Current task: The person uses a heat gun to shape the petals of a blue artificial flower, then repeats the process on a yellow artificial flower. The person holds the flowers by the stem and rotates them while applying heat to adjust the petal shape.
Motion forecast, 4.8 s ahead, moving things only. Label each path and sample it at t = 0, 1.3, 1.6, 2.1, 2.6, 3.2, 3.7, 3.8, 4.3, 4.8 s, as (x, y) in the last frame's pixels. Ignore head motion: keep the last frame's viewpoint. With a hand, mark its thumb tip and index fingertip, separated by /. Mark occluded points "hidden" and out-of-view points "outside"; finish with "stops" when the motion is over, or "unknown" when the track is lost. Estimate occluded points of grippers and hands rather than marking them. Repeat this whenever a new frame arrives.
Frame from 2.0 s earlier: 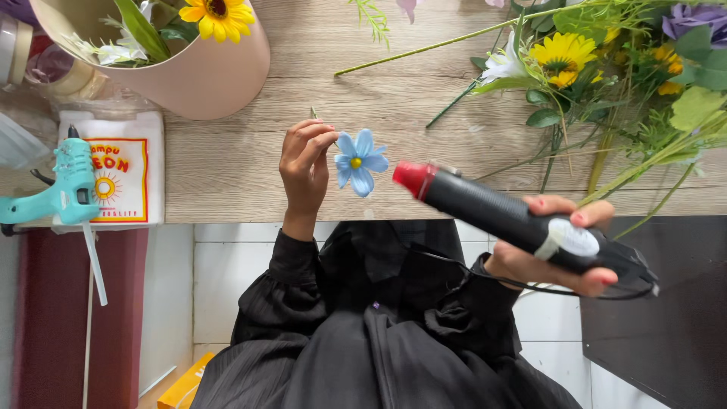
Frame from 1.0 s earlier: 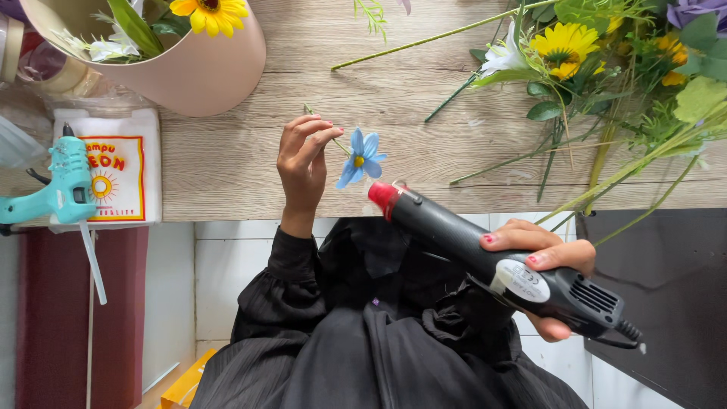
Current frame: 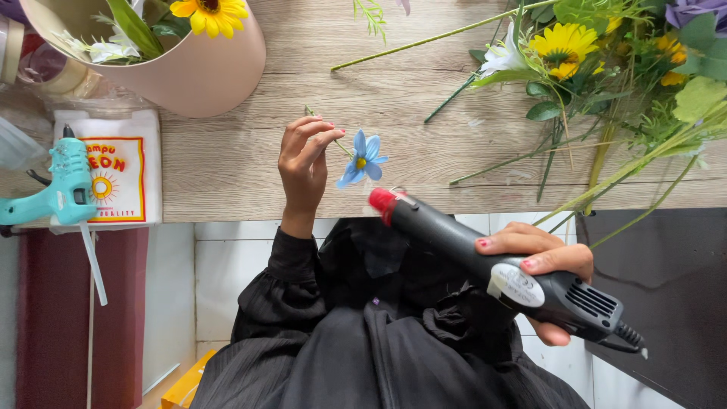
blue artificial flower: (360, 161) (359, 165) (361, 165) (361, 165) (384, 151) (402, 138) (406, 132) (408, 128) (407, 117) (381, 90)
black heat gun with red nozzle: (492, 262) (489, 256) (489, 247) (486, 268) (532, 262) (505, 248) (481, 248) (480, 246) (477, 248) (499, 262)
left hand: (326, 133)/(341, 133) (325, 134)/(341, 134) (326, 135)/(342, 135) (326, 136)/(341, 135) (325, 133)/(348, 132) (354, 161)/(370, 149) (357, 164)/(374, 154) (359, 163)/(376, 154) (354, 158)/(373, 146) (360, 143)/(376, 122)
right hand: (559, 344)/(532, 265) (550, 350)/(542, 265) (544, 343)/(539, 261) (558, 351)/(524, 272) (601, 351)/(581, 266) (542, 338)/(548, 259) (487, 340)/(509, 261) (478, 338)/(506, 261) (479, 343)/(501, 265) (535, 358)/(540, 275)

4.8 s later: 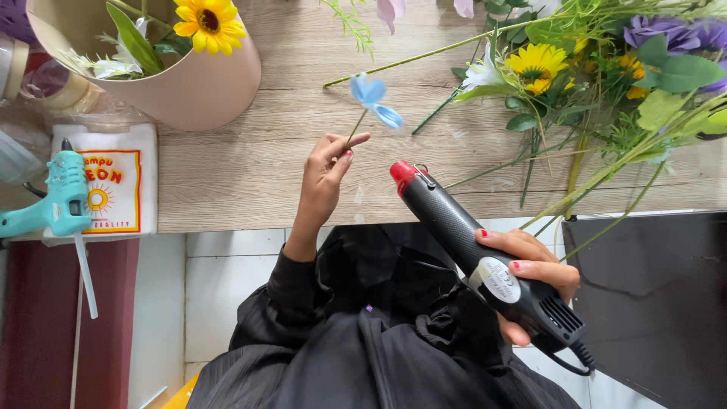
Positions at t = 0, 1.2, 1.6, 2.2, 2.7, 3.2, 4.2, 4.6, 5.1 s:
blue artificial flower: (370, 102) (371, 117) (376, 120) (371, 121) (380, 129) (380, 131) (363, 133) (364, 131) (358, 128)
black heat gun with red nozzle: (483, 256) (474, 230) (467, 231) (466, 233) (454, 240) (449, 243) (481, 240) (485, 244) (473, 258)
left hand: (351, 151)/(366, 132) (376, 179)/(377, 167) (381, 182)/(381, 171) (388, 189)/(380, 176) (390, 193)/(372, 187) (383, 186)/(371, 185) (381, 182)/(367, 183) (381, 183)/(371, 182) (379, 188)/(368, 187)
right hand: (519, 345)/(521, 266) (492, 316)/(511, 248) (490, 313)/(507, 245) (483, 318)/(498, 250) (482, 326)/(485, 253) (468, 334)/(479, 260) (519, 331)/(525, 261) (525, 337)/(529, 266) (510, 353)/(512, 274)

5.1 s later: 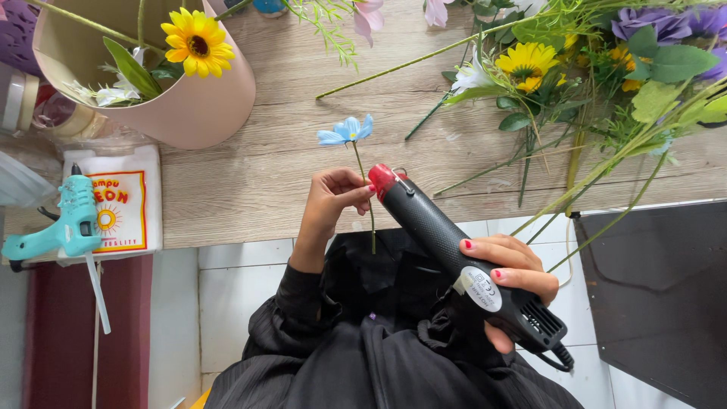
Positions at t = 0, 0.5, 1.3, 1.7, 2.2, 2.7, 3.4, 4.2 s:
blue artificial flower: (350, 134) (352, 137) (347, 156) (352, 161) (341, 157) (334, 154) (342, 167) (386, 181)
black heat gun with red nozzle: (463, 257) (459, 250) (519, 267) (489, 261) (485, 208) (476, 236) (404, 128) (396, 122)
left hand: (374, 191)/(363, 191) (379, 194)/(368, 194) (320, 138)/(321, 143) (321, 137)/(320, 144) (311, 135)/(311, 143) (306, 134)/(307, 140) (338, 150)/(334, 156) (362, 161)/(363, 167)
right hand: (504, 351)/(503, 272) (491, 343)/(497, 267) (594, 363)/(572, 281) (551, 354)/(552, 278) (542, 248)/(544, 221) (576, 289)/(539, 248) (376, 177)/(378, 162) (439, 192)/(412, 160)

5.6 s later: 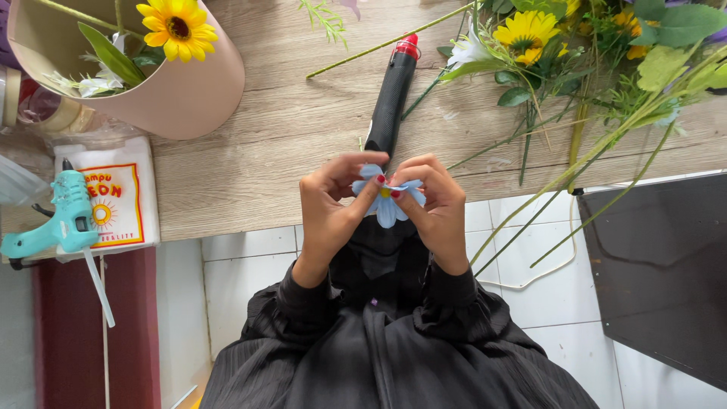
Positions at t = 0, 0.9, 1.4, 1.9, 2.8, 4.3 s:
blue artificial flower: (386, 194) (386, 198) (389, 202) (391, 200) (378, 198) (317, 155)
left hand: (382, 175)/(384, 154) (381, 179)/(381, 143) (385, 190)/(378, 142) (383, 195)/(371, 148) (360, 187)/(376, 162) (283, 158)/(291, 129)
right hand: (389, 185)/(393, 182) (387, 189)/(394, 159) (385, 192)/(390, 171) (391, 187)/(398, 163) (393, 208)/(407, 167) (331, 161)/(363, 132)

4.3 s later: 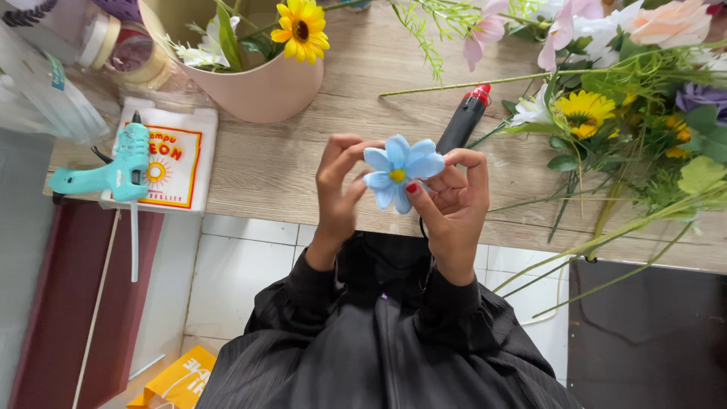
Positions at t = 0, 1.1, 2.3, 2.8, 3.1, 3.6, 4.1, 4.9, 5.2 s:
blue artificial flower: (399, 174) (401, 207) (408, 214) (409, 215) (399, 211) (418, 211) (398, 183) (374, 161) (371, 155)
black heat gun with red nozzle: (457, 136) (457, 136) (457, 136) (457, 136) (457, 136) (457, 136) (457, 136) (486, 159) (510, 167)
left hand: (368, 169)/(381, 145) (396, 213)/(384, 165) (398, 218)/(395, 165) (394, 224)/(400, 168) (401, 199)/(402, 166) (398, 189)/(423, 165) (380, 166)/(388, 174) (373, 152)/(369, 155) (368, 147)/(363, 152)
right hand: (412, 183)/(445, 164) (405, 220)/(433, 177) (408, 222)/(424, 177) (426, 207)/(406, 178) (395, 224)/(393, 197) (409, 225)/(413, 191) (440, 189)/(447, 154) (459, 184)/(486, 175) (489, 214)/(535, 210)

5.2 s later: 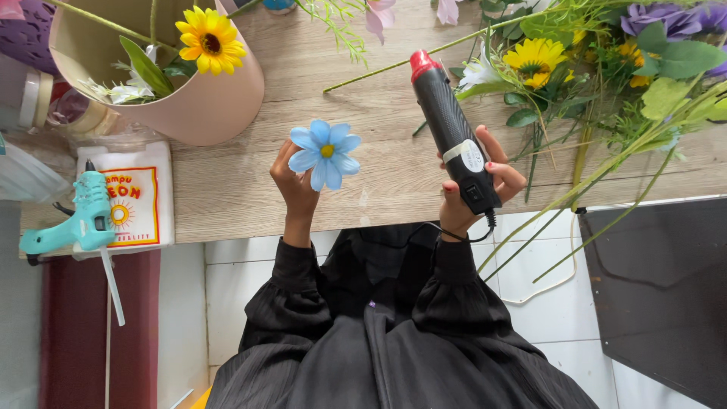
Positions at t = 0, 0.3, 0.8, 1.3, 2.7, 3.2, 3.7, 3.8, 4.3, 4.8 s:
blue artificial flower: (326, 152) (332, 158) (329, 155) (329, 154) (324, 151) (324, 153) (328, 158) (332, 159) (348, 162) (357, 161)
black heat gun with red nozzle: (454, 133) (460, 141) (495, 225) (467, 264) (449, 228) (443, 228) (416, 135) (412, 122) (397, 114) (393, 116)
left hand: (320, 145)/(318, 151) (312, 141)/(321, 147) (294, 145)/(311, 132) (297, 132)/(307, 130) (287, 133)/(305, 132) (290, 132)/(303, 132) (292, 132)/(306, 134) (293, 134)/(305, 133) (308, 136)/(319, 137) (312, 139)/(324, 138)
right hand: (441, 185)/(492, 171) (482, 207)/(506, 177) (579, 291)/(569, 272) (531, 333)/(526, 288) (502, 304)/(513, 246) (515, 291)/(509, 247) (416, 197)/(420, 172) (399, 179)/(399, 163) (376, 170)/(376, 153) (379, 185)/(375, 146)

